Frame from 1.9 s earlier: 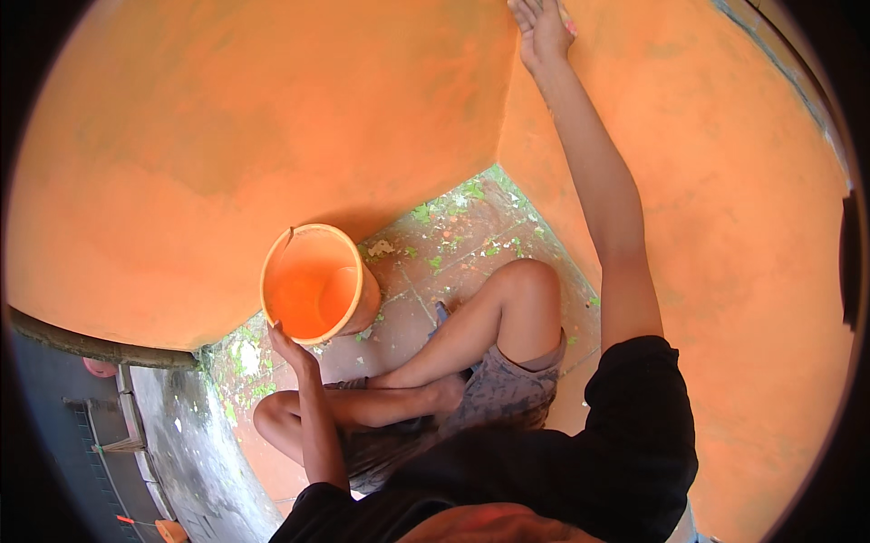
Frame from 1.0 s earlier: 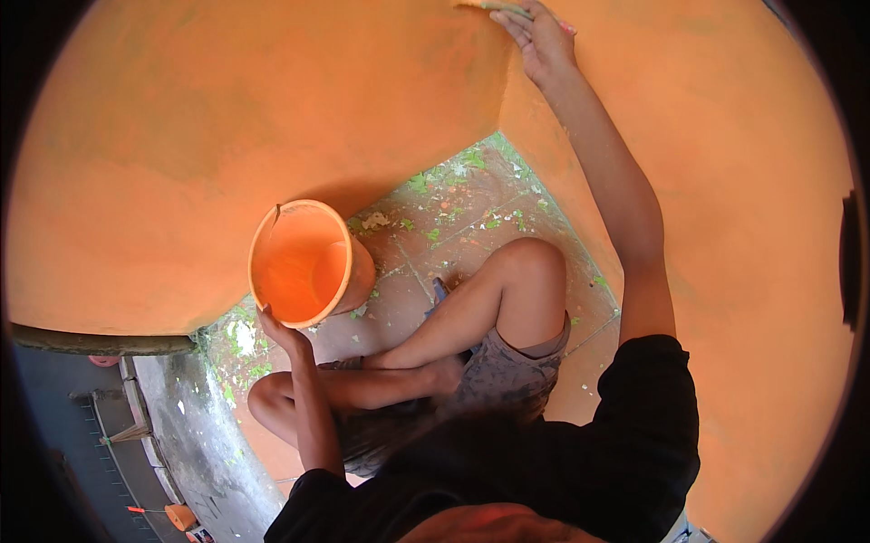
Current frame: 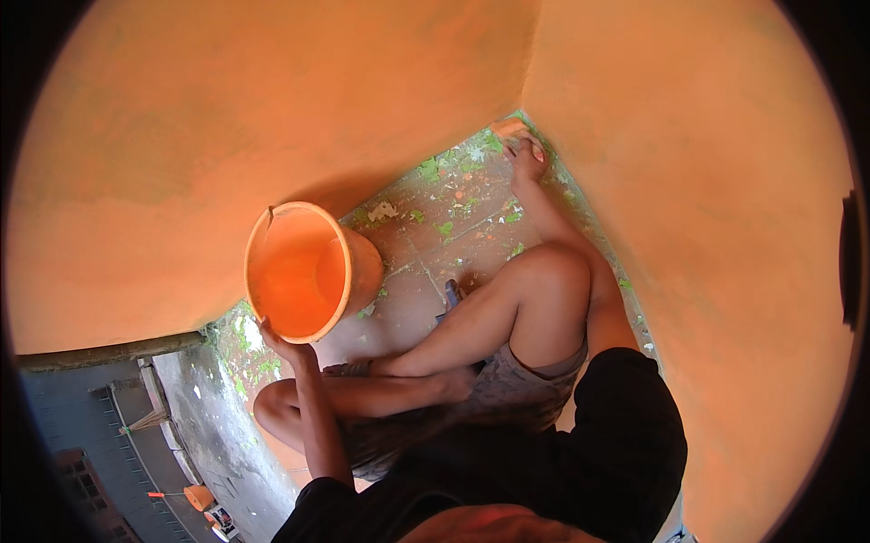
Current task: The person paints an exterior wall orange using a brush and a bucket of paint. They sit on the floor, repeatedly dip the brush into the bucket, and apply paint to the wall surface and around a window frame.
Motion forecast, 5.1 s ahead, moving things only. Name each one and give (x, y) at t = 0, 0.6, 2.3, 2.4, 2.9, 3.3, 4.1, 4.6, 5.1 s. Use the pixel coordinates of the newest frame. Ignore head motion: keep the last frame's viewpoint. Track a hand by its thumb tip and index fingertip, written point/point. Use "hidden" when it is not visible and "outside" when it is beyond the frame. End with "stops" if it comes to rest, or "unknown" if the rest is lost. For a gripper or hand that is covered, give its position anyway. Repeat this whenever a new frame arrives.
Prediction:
orange plastic bucket: (307, 271) (311, 261) (312, 264) (312, 264) (312, 257) (314, 254) (321, 250) (317, 252) (314, 255)
paintbrush with pink-tipped handle: (521, 137) outside (541, 87) outside outside outside (502, 41) hidden outside
left hand: (264, 320)/(269, 306) (268, 308)/(275, 293) (272, 311)/(272, 293) (273, 310)/(273, 293) (274, 303)/(274, 286) (278, 299)/(276, 283) (283, 293)/(279, 278) (280, 299)/(279, 283) (277, 300)/(277, 284)
right hand: (521, 134)/(520, 133) outside (553, 75)/(550, 74) outside outside outside (511, 16)/(516, 21) unknown

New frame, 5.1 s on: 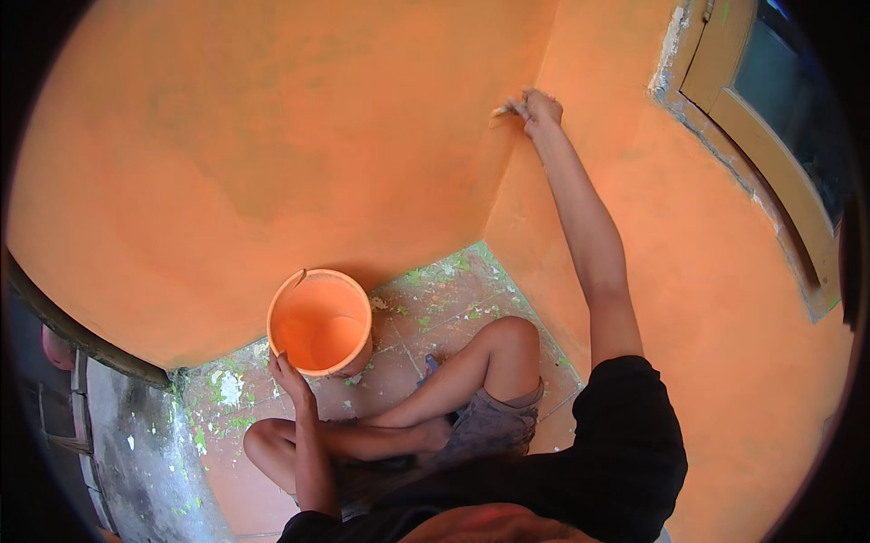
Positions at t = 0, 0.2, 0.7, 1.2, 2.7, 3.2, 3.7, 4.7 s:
paintbrush with pink-tipped handle: (514, 109) (513, 134) (509, 191) hidden (471, 98) (456, 129) (448, 181) (417, 311)
left hand: (279, 352)/(279, 340) (277, 353)/(275, 340) (276, 353)/(277, 342) (278, 351)/(279, 340) (285, 349)/(279, 338) (285, 348)/(282, 337) (285, 349)/(282, 338) (294, 359)/(290, 364)
right hand: (521, 93)/(527, 95) outside (522, 186)/(518, 187) outside (485, 108)/(481, 102) (466, 124)/(463, 125) (461, 185)/(458, 180) (437, 314)/(432, 303)

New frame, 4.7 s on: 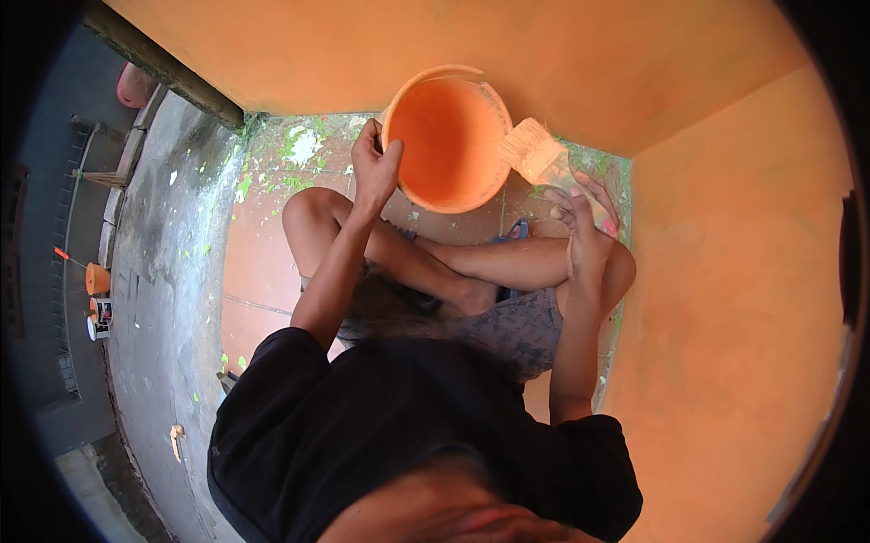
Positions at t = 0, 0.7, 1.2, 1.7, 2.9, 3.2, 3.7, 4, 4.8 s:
orange plastic bucket: (446, 140) (470, 193) (474, 181) (471, 180) (465, 178) (453, 163) (445, 153) (447, 157) (440, 158)
paintbrush with pink-tipped handle: (557, 172) (441, 173) (475, 151) (466, 160) (464, 174) (504, 167) (507, 184) stops
left hand: (397, 142)/(389, 145) (405, 202)/(396, 200) (405, 193)/(386, 190) (404, 191)/(386, 190) (405, 187)/(394, 189) (396, 169)/(384, 174) (387, 160)/(381, 164) (387, 165)/(384, 165) (379, 169)/(377, 167)
right hand: (576, 189)/(575, 176) (446, 175)/(437, 171) (481, 157)/(467, 144) (476, 169)/(461, 153) (471, 187)/(462, 176) (520, 165)/(512, 164) (534, 186)/(524, 187) stops

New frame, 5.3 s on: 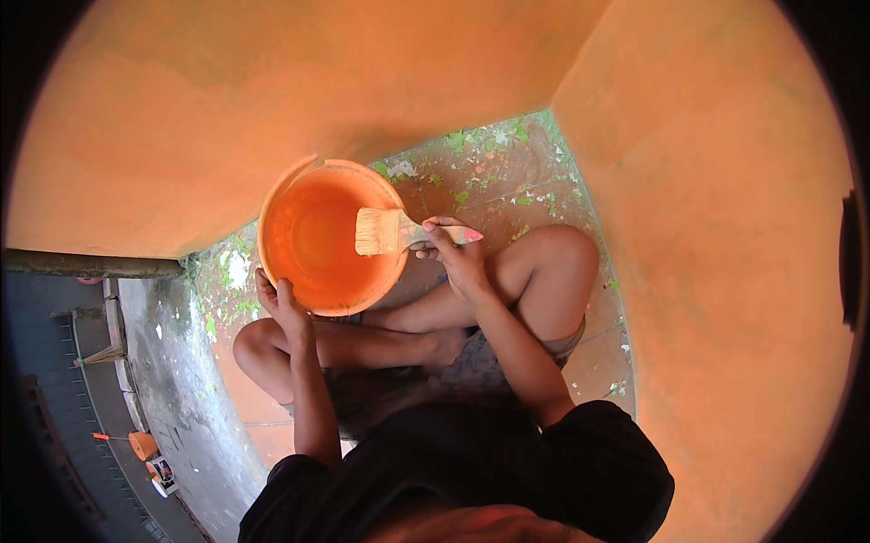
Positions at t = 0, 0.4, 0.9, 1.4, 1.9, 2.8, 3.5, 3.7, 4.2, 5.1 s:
orange plastic bucket: (333, 238) (329, 235) (330, 235) (324, 234) (324, 236) (324, 225) (324, 224) (320, 227) (318, 233) (310, 232)
left hand: (283, 279)/(281, 278) (282, 279)/(279, 282) (289, 276)/(286, 279) (287, 278)/(283, 282) (290, 279)/(285, 280) (295, 264)/(290, 266) (295, 264)/(291, 268) (292, 267)/(287, 270) (286, 280)/(282, 280) (285, 277)/(284, 279)

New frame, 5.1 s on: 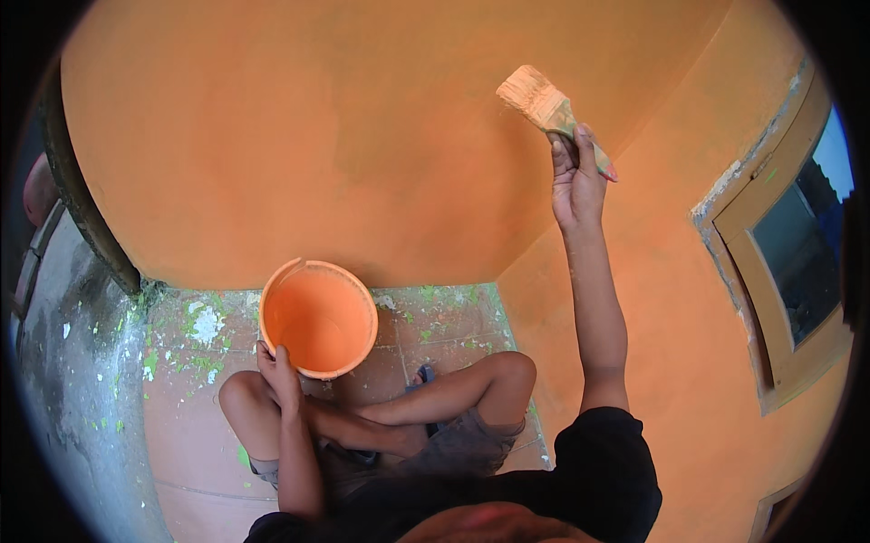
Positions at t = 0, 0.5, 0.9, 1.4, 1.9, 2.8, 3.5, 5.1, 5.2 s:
paintbrush with pink-tipped handle: (557, 118) (504, 91) (367, 27) (335, 53) (328, 185) (327, 190) (296, 166) (249, 96) outside
right hand: (578, 135)/(574, 130) (531, 97)/(525, 94) (372, 49)/(365, 36) (336, 49)/(341, 47) (328, 199)/(331, 193) (343, 189)/(340, 185) (297, 181)/(311, 169) (264, 80)/(267, 66) outside

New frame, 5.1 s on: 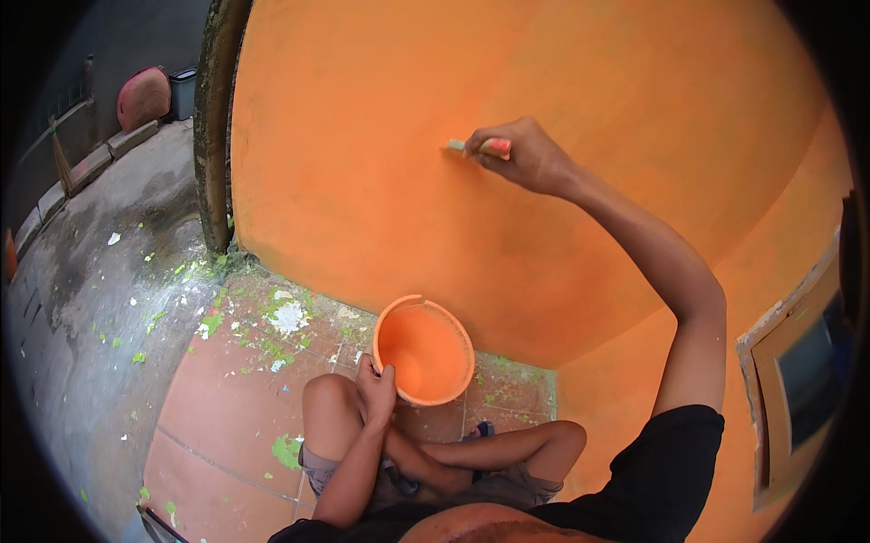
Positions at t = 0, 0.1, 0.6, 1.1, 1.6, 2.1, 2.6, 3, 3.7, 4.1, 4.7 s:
orange plastic bucket: (423, 350) (424, 351) (424, 348) (420, 347) (442, 297) (389, 263) (335, 321) (320, 332) (345, 311) (647, 457) (769, 496)
paintbrush with pink-tipped handle: (472, 147) (583, 10) (501, 194) (569, 338) (654, 421) (704, 367) (565, 329) (396, 275) (602, 318) (786, 397) hidden
left hand: (388, 365)/(379, 370) (387, 367)/(378, 373) (386, 362)/(379, 366) (379, 356)/(374, 358) (374, 284)/(372, 293) (307, 215)/(306, 221) (295, 243)/(296, 242) (292, 285)/(293, 287) (250, 383)/(248, 352) outside (781, 469)/(776, 455)
right hand: (492, 141)/(496, 130) (599, 2)/outside (493, 228)/(502, 220) (577, 350)/(577, 346) (660, 439)/(655, 431) (710, 383)/(704, 370) (532, 266)/(522, 265) (391, 259)/(388, 271) (626, 298)/(607, 310) (800, 386)/(779, 395) unknown

